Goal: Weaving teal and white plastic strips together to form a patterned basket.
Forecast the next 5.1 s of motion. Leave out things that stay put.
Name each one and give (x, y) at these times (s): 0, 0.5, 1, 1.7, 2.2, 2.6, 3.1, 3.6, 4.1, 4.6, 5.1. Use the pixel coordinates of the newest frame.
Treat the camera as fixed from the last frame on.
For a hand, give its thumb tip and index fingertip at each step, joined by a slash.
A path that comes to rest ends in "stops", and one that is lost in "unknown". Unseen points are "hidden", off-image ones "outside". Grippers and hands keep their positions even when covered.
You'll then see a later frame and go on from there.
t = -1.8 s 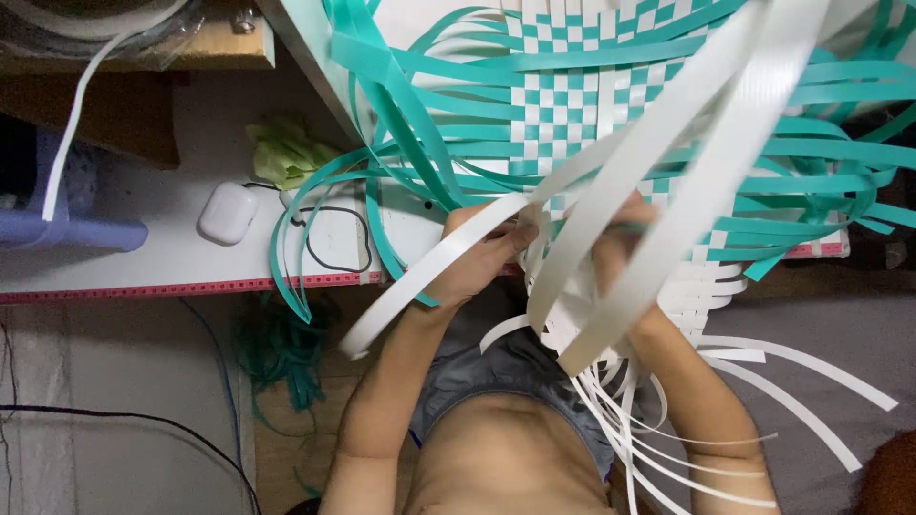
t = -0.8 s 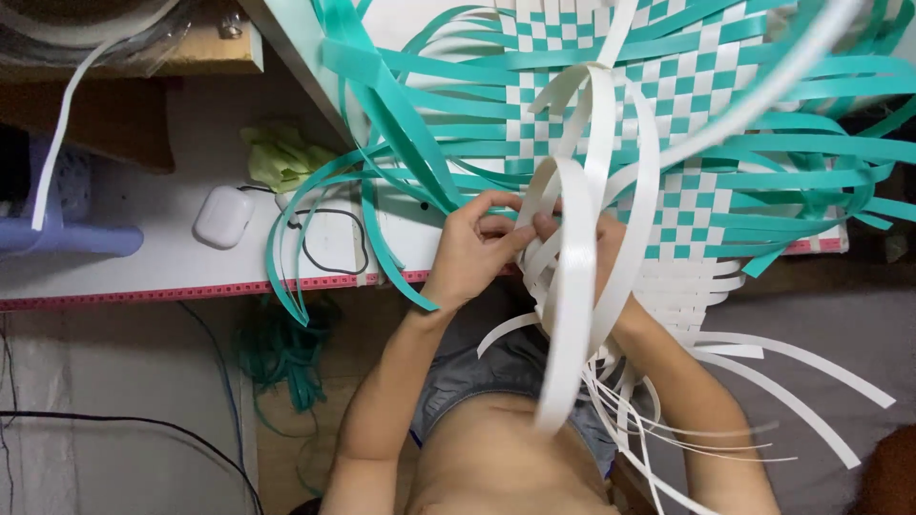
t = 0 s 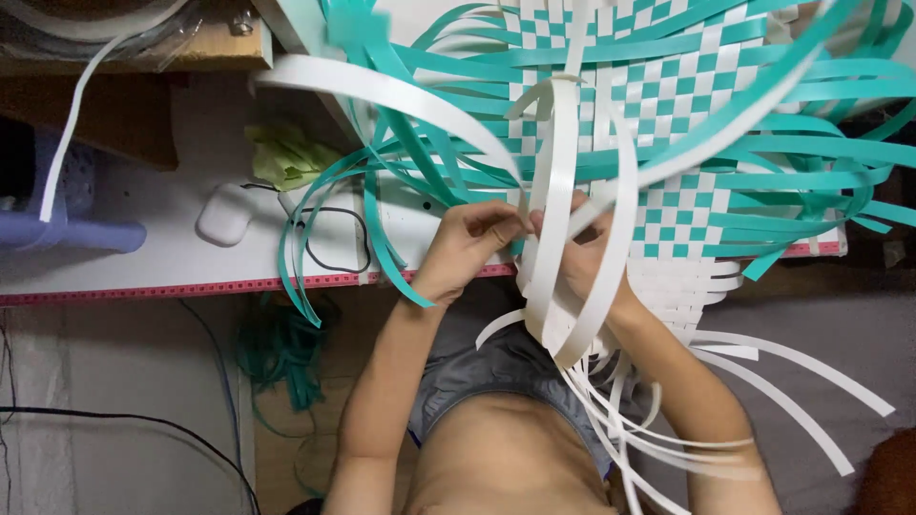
white plastic strip: (415, 100) (481, 308) (484, 95) (457, 171) (714, 165) (754, 239) (753, 233) (758, 222) (747, 228) (766, 234) (773, 236)
white plastic strip: (572, 57) (554, 94) (554, 113) (544, 48) (520, 33) (525, 103) (533, 95) (528, 93) (566, 111) (577, 108) (578, 110)
white plastic strip: (730, 132) (733, 134) (756, 202) (752, 302) (758, 131) (785, 159) (777, 149) (782, 138) (784, 164) (779, 186) (790, 165)
teal plastic strip: (744, 100) (748, 110) (756, 188) (782, 219) (798, 230) hidden hidden hidden hidden hidden hidden
left hand: (529, 214)/(536, 213) (551, 224)/(553, 206) (542, 229)/(532, 203) (543, 222)/(533, 215) (539, 217)/(527, 209) (546, 230)/(530, 224) (528, 224)/(529, 220) (532, 228)/(525, 214) (458, 237)/(440, 223) (476, 220)/(442, 210) (532, 237)/(536, 259)
right hand: (526, 216)/(540, 217) (538, 222)/(539, 218) (570, 233)/(577, 189) (669, 239)/(605, 185) (597, 231)/(607, 213) (534, 215)/(539, 231) (532, 211)/(540, 213) (527, 222)/(539, 213) (541, 216)/(547, 212) (552, 217)/(559, 213) (549, 220)/(552, 217)

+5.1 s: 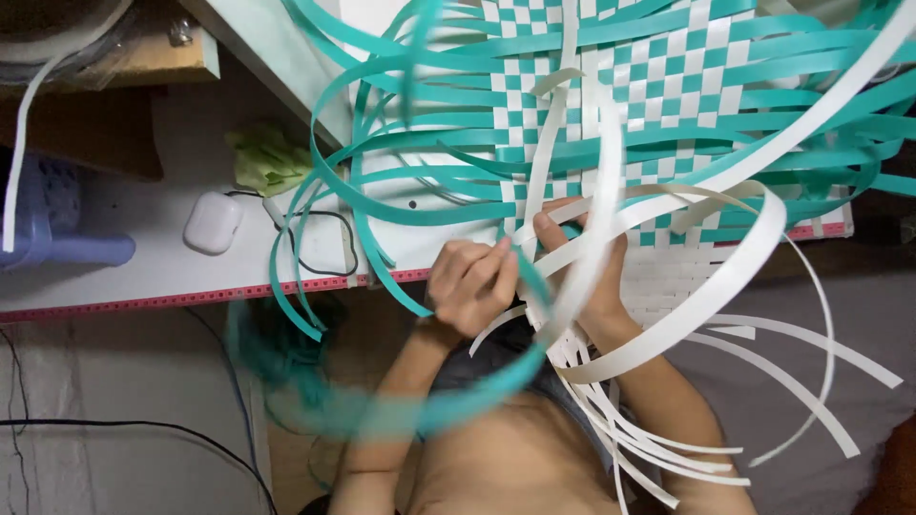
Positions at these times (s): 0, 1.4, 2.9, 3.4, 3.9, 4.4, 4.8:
white plastic strip: (766, 222) (702, 272) (467, 210) (385, 181) (446, 126) (427, 196) (430, 183)
white plastic strip: (558, 100) (552, 112) (555, 93) (553, 87) (582, 93) (613, 96) (547, 152)
white plastic strip: (780, 146) (744, 327) (733, 206) (731, 193) (727, 182) (718, 189) (730, 181)
teal plastic strip: hidden (588, 141) (710, 155) (722, 147) (748, 145) (731, 164) (729, 166)
left hand: (515, 234)/(520, 256) (541, 249)/(525, 192) (520, 217)/(509, 198) (512, 207)/(506, 193) (519, 223)/(514, 202) (502, 198)/(504, 198) (526, 212)/(508, 198)

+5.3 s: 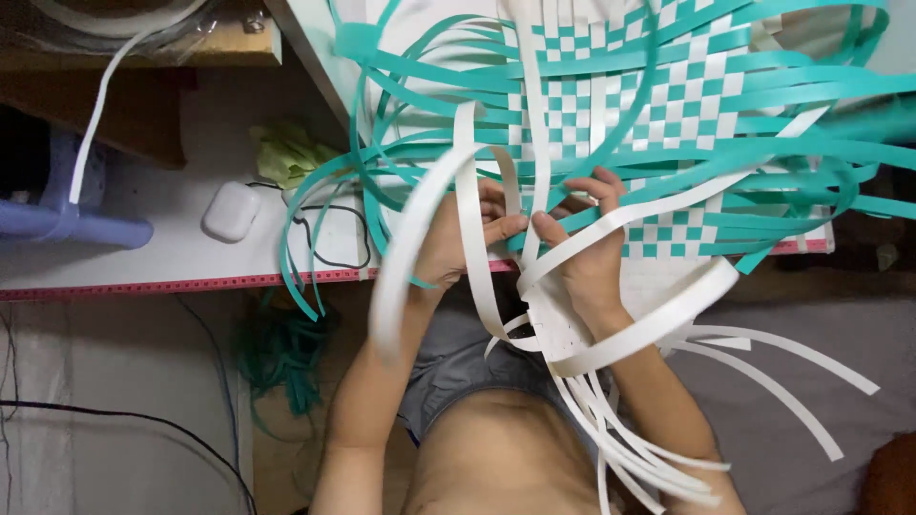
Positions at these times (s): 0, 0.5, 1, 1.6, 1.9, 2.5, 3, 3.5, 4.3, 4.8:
white plastic strip: (429, 186) (571, 74) (510, 146) (430, 13) (422, 116) (407, 56) (382, 211) (454, 233) (391, 76) (385, 55)
white plastic strip: (535, 100) (575, 101) (576, 101) (366, 221) (384, 257) (673, 127) (609, 92) (576, 92) (580, 76) (597, 74)
white plastic strip: (708, 189) (707, 184) (714, 191) (687, 198) (676, 208) (726, 227) (733, 211) (749, 209) (737, 214) (739, 215)
teal plastic strip: (716, 169) (721, 144) (728, 146) (728, 151) (724, 170) (687, 107) (719, 119) (728, 133) (736, 144) (759, 127)
teal plastic strip: hidden hidden hidden (715, 117) (532, 163) (619, 98) (551, 181) (488, 273) (484, 119) (452, 115)
left hand: (535, 218)/(516, 199) (540, 228)/(533, 204) (537, 224)/(524, 220) (530, 209)/(523, 206) (525, 208)/(513, 200) (517, 196)/(507, 191) (541, 210)/(531, 196) (544, 230)/(532, 220) (535, 208)/(525, 200) (525, 204)/(517, 199)
right hand: (533, 213)/(568, 187) (553, 203)/(611, 151) (564, 203)/(587, 197) (558, 197)/(562, 182) (493, 263)/(558, 180) (555, 215)/(574, 174) (544, 200)/(528, 188) (537, 196)/(536, 184) (544, 208)/(534, 200) (544, 205)/(534, 201)

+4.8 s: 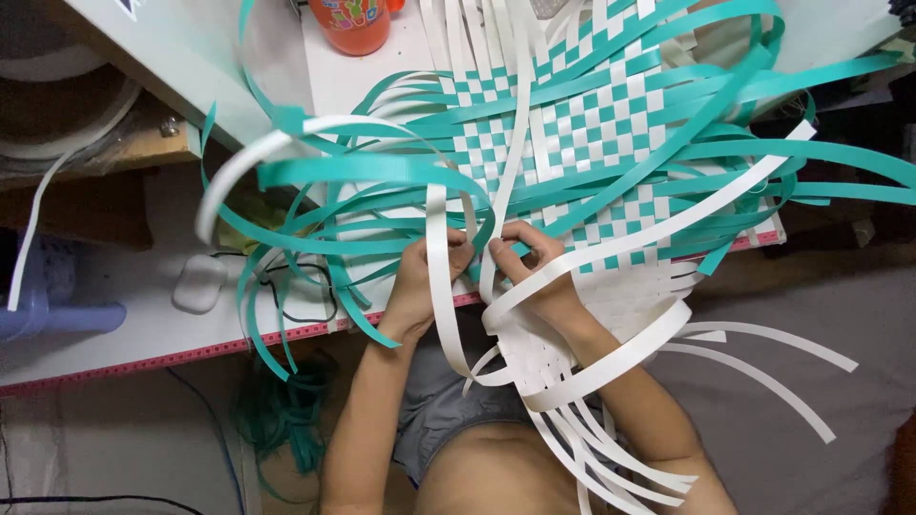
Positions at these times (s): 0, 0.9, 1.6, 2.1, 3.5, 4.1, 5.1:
teal and white woven basket panel: (564, 177) (566, 177) (560, 181) (554, 184) (543, 193) stops
white plastic strip: (322, 126) (313, 114) (312, 115) (317, 136) (233, 259) (261, 319) (356, 295)
white plastic strip: (521, 114) (522, 114) (506, 130) (497, 133) (316, 322) stops
white plastic strip: (673, 225) (674, 223) (662, 220) (645, 220) (592, 240) (289, 342) (289, 342)
teal plastic strip: (673, 143) (674, 146) (659, 146) (638, 147) (263, 300) (297, 293) (302, 244)
teal plastic strip: (394, 169) (382, 195) (381, 181) (378, 169) hidden hidden (377, 198)
left hand: (475, 240)/(469, 236) (475, 240)/(473, 241) (477, 242)/(472, 242) (475, 243)/(474, 232) (436, 284)/(432, 253) (432, 287)/(432, 261) (428, 277)/(450, 254)
right hand: (494, 239)/(484, 236) (494, 238)/(485, 238) (492, 238)/(487, 235) (496, 238)/(497, 234) (465, 302)/(461, 288) (481, 289)/(466, 286) (459, 289)/(452, 283)

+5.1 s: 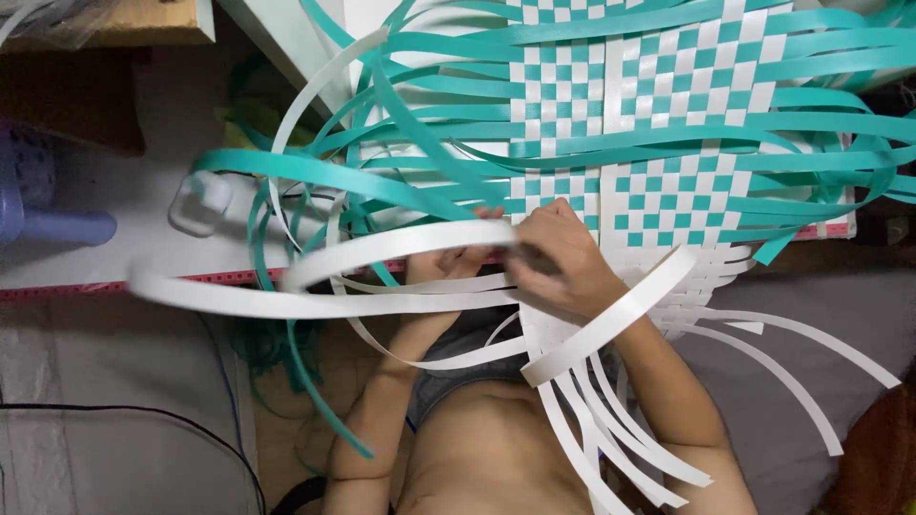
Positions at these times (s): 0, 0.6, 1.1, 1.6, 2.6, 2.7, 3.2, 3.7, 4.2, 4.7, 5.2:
white plastic strip: (386, 243) (351, 271) (361, 165) (355, 141) (358, 183) (358, 182) (352, 201) (359, 92) (356, 130) (395, 91) (594, 85)
teal plastic strip: (329, 175) (332, 114) (353, 180) (362, 204) (332, 260) (332, 272) (324, 272) (318, 283) (286, 334) (347, 242) (357, 214)
teal plastic strip: (415, 129) (415, 129) hidden hidden hidden hidden hidden (441, 168) (283, 229) (327, 218) (372, 217)
left hand: (462, 228)/(488, 205) (479, 249)/(471, 201) (476, 243)/(488, 211) (490, 245)/(475, 185) (484, 239)/(482, 222) (486, 239)/(481, 223) (463, 241)/(469, 209) (454, 238)/(439, 213) (460, 230)/(456, 219) (470, 231)/(469, 215) (473, 230)/(481, 221)
right hand: (505, 252)/(498, 245) (490, 257)/(496, 235) (488, 260)/(490, 221) (490, 258)/(493, 242) (482, 214)/(474, 197) (471, 222)/(465, 199) (477, 205)/(485, 206) (562, 181)/(553, 186) (493, 248)/(460, 194) (482, 173)/(478, 177) (557, 128)/(559, 125)

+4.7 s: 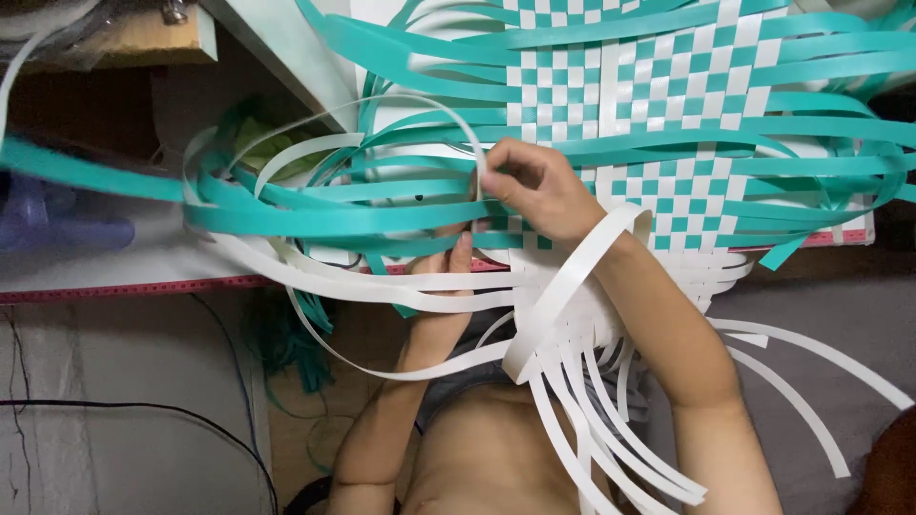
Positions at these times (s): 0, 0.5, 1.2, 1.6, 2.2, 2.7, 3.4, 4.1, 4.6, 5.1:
teal and white woven basket panel: (621, 152) (608, 146) (608, 143) (608, 137) (601, 141) (607, 142) (607, 142) (605, 139) (612, 141) (617, 145)
white plastic strip: (394, 97) (586, 88) (548, 56) (565, 50) (541, 61) (536, 61) (537, 60) (493, 62) (484, 60) (501, 66)
teal plastic strip: (343, 240) (351, 213) (351, 213) (350, 208) (338, 188) (354, 183) (356, 184) (342, 164) (359, 169) (364, 182)
teal plastic strip: (329, 219) (371, 218) (368, 220) (376, 263) (373, 235) (382, 269) (370, 214) (368, 219) (371, 237) (375, 249)
left hand: (466, 231)/(466, 216) (468, 230)/(475, 221) (491, 226)/(467, 210) (475, 214)/(477, 219) (484, 203)/(484, 204) (481, 205)/(491, 215) (503, 205)/(484, 185) (487, 190)/(480, 157) (489, 200)/(486, 170) (491, 207)/(491, 178)
right hand: (478, 175)/(475, 179) (550, 131)/(553, 127) (508, 141)/(510, 152) (530, 131)/(532, 126) (520, 126)/(522, 121) (501, 177)/(506, 163) (504, 173)/(507, 163) (494, 178)/(502, 141) (511, 162)/(500, 145) (506, 151)/(505, 145)

